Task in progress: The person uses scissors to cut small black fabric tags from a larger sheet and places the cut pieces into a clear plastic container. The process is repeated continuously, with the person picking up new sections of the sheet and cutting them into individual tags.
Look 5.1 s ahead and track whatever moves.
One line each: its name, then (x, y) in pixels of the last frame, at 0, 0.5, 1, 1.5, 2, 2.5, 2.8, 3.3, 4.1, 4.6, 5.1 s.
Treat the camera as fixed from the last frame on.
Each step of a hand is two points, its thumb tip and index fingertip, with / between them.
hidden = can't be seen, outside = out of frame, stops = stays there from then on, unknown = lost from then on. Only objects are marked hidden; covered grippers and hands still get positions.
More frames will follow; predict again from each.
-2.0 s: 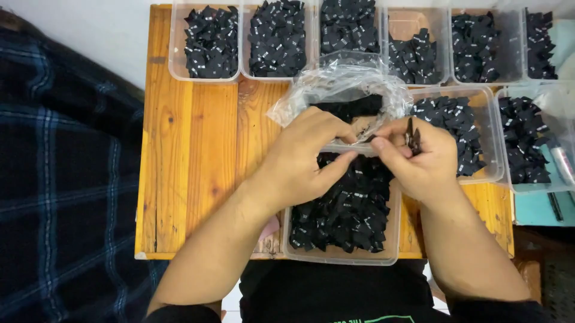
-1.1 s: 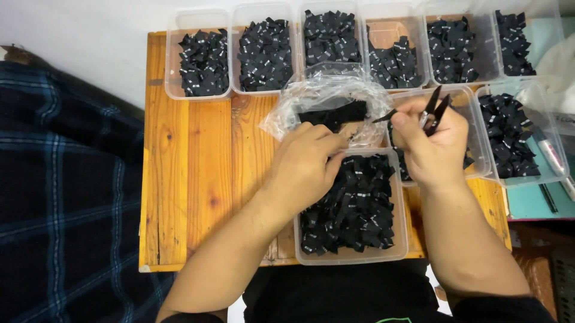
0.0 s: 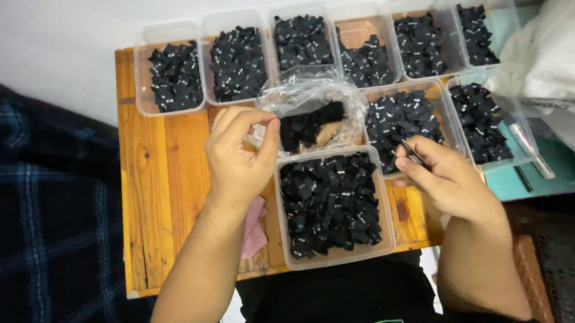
black thread snip scissors: (414, 155) (420, 143) (363, 104) (350, 120) (352, 117) (354, 116) (354, 114) (335, 131) (328, 147) (328, 149) (327, 151)
small black fabric tag: hidden hidden hidden (315, 132) (317, 133) (318, 132) (319, 131) (303, 137) (300, 142) (302, 146) (300, 149)
left hand: (273, 118)/(273, 120) (270, 120)/(272, 114) (269, 118)/(267, 112) (312, 136)/(311, 130) (316, 138)/(315, 132) (319, 136)/(316, 130) (318, 134)/(317, 129) (299, 134)/(297, 132) (299, 141)/(301, 143) (299, 143)/(304, 148) (298, 144)/(303, 150)
right hand: (400, 162)/(399, 166) (397, 146)/(400, 155) (337, 111)/(338, 108) (323, 130)/(322, 127) (326, 131)/(325, 124) (326, 128)/(325, 122) (327, 126)/(326, 121) (339, 124)/(321, 128) (318, 150)/(312, 143) (312, 156)/(307, 143) (310, 161)/(309, 148)

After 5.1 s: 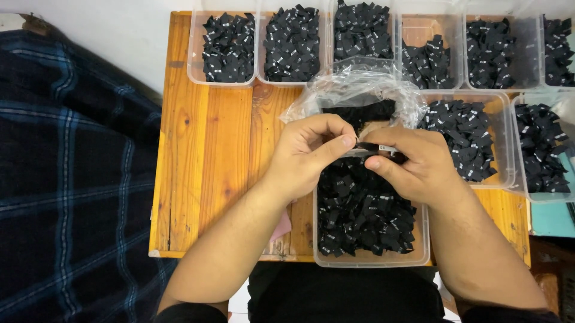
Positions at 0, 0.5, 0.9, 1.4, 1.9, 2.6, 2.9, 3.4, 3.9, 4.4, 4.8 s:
black thread snip scissors: (380, 148) (381, 150) (378, 150) (382, 144) (384, 145) (384, 145) (384, 144) (380, 137) (376, 132) (396, 110) (393, 138)
small black fabric tag: (357, 141) (356, 142) (356, 143) (357, 138) (362, 141) (363, 142) (362, 141) (357, 132) (350, 123) (349, 118) (364, 139)
left hand: (355, 136)/(359, 143) (354, 136)/(357, 145) (355, 137)/(358, 146) (354, 136)/(354, 134) (358, 139)/(359, 137) (362, 140)/(363, 138) (361, 138)/(363, 138) (354, 130)/(354, 129) (347, 122)/(350, 122) (344, 121)/(345, 113) (365, 143)/(365, 118)
right hand: (361, 155)/(360, 142) (365, 155)/(362, 145) (368, 152)/(365, 145) (373, 147)/(369, 141) (373, 149)/(370, 140) (372, 148)/(370, 138) (367, 147)/(366, 137) (368, 136)/(365, 129) (364, 126)/(357, 125) (391, 114)/(386, 105) (371, 137)/(369, 122)

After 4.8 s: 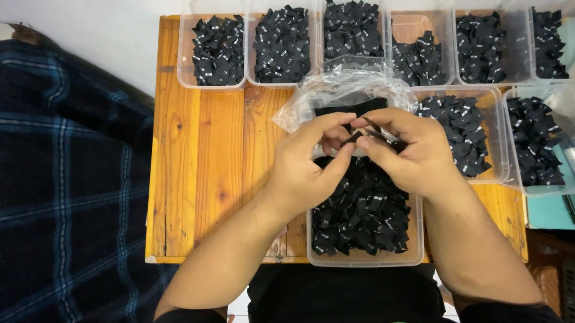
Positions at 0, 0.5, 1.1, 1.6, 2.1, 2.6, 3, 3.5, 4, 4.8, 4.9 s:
black thread snip scissors: (383, 135) (372, 143) (383, 137) (387, 134) (392, 132) (377, 127) (370, 137) (367, 140) stops
small black fabric tag: (353, 138) (346, 135) (354, 145) (354, 143) (355, 140) (344, 130) (341, 132) (343, 134) (345, 137) stops
left hand: (354, 142)/(353, 117) (345, 136)/(342, 107) (352, 149)/(347, 107) (348, 146)/(341, 103) (351, 145)/(346, 106) (341, 133)/(340, 118) (337, 130)/(338, 124) (338, 132)/(343, 129) (343, 136)/(343, 135) (344, 138)/(346, 139) (343, 138)/(345, 139)
right hand: (361, 136)/(358, 121) (353, 142)/(350, 137) (361, 141)/(357, 136) (361, 141)/(357, 135) (364, 136)/(362, 131) (379, 128)/(359, 128) (366, 131)/(353, 135) (360, 140)/(356, 141) (357, 142)/(352, 141) stops

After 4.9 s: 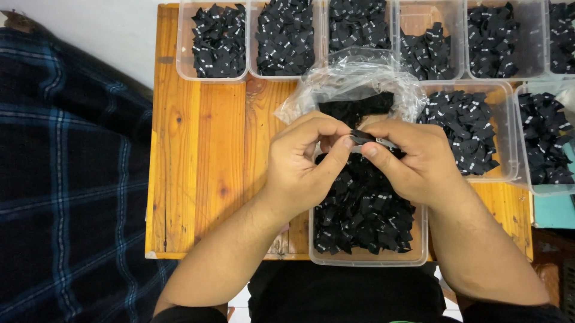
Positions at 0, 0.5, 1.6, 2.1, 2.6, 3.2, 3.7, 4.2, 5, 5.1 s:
black thread snip scissors: (375, 139) (374, 139) (373, 140) (374, 139) (373, 140) (373, 141) (374, 142) (375, 137) (389, 122) (389, 123)
small black fabric tag: (353, 135) (352, 134) (352, 135) (352, 134) (352, 135) (352, 136) (353, 137) (354, 133) (349, 120) (348, 121)
left hand: (351, 135)/(352, 136) (351, 133)/(353, 136) (352, 133)/(354, 137) (353, 133)/(352, 135) (352, 132)/(354, 135) (351, 133)/(355, 138) (353, 135)/(355, 141) (352, 132)/(354, 136) (339, 119)/(342, 112) (338, 119)/(342, 111)
right hand: (363, 139)/(357, 135) (363, 141)/(356, 137) (365, 140)/(358, 140) (363, 139)/(357, 139) (363, 138)/(357, 136) (362, 142)/(360, 137) (360, 144)/(359, 135) (363, 137)/(356, 134) (372, 121)/(379, 106) (372, 120)/(376, 105)

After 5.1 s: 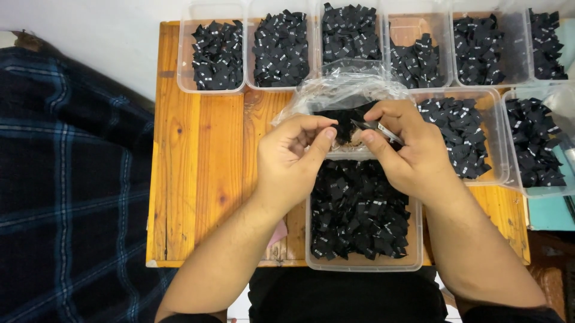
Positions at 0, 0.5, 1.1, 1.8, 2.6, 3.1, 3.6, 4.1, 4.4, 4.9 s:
black thread snip scissors: (379, 130) (385, 135) (459, 89) (481, 75) (425, 44) outside (445, 184) (409, 124) (393, 137) (387, 137)
left hand: (330, 128)/(333, 121) (340, 138)/(339, 112) (349, 146)/(355, 133) (356, 166)/(364, 168) (338, 190)/(348, 191) (352, 170)/(354, 172) (346, 161)/(352, 153) (340, 153)/(339, 133) (344, 155)/(341, 135) (347, 153)/(346, 140)
right hand: (363, 128)/(366, 114) (360, 143)/(367, 104) (431, 78)/(432, 83) (457, 67)/(457, 77) (407, 44)/(394, 45) outside/(408, 259) outside (372, 137)/(368, 134) (359, 156)/(358, 145) (357, 156)/(356, 146)

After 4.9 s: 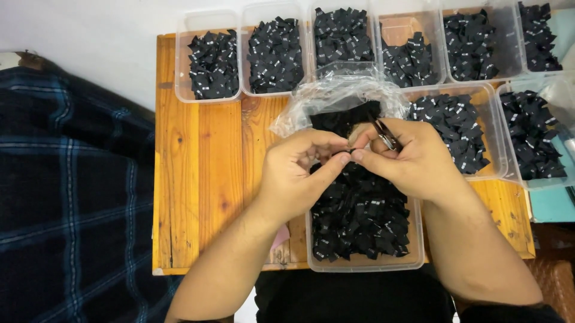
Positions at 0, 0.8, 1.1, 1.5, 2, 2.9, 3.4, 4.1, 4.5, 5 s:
black thread snip scissors: (385, 135) (391, 134) (388, 136) (391, 136) (395, 135) (390, 135) (359, 145) (362, 154) stops
small black fabric tag: (350, 152) (349, 149) (341, 145) (342, 144) (351, 148) (350, 149) (333, 140) (337, 145) stops
left hand: (347, 152)/(345, 140) (342, 151)/(345, 141) (341, 148)/(339, 137) (339, 149)/(336, 136) (346, 149)/(345, 138) (348, 152)/(347, 143) (325, 141)/(329, 137) (331, 145)/(333, 140) stops
right hand: (357, 155)/(355, 145) (359, 151)/(358, 142) (357, 145)/(352, 137) (356, 148)/(356, 135) (360, 149)/(362, 140) (355, 148)/(353, 138) (364, 146)/(343, 142) (354, 156)/(342, 151) (354, 157)/(343, 152) (354, 150)/(342, 147)

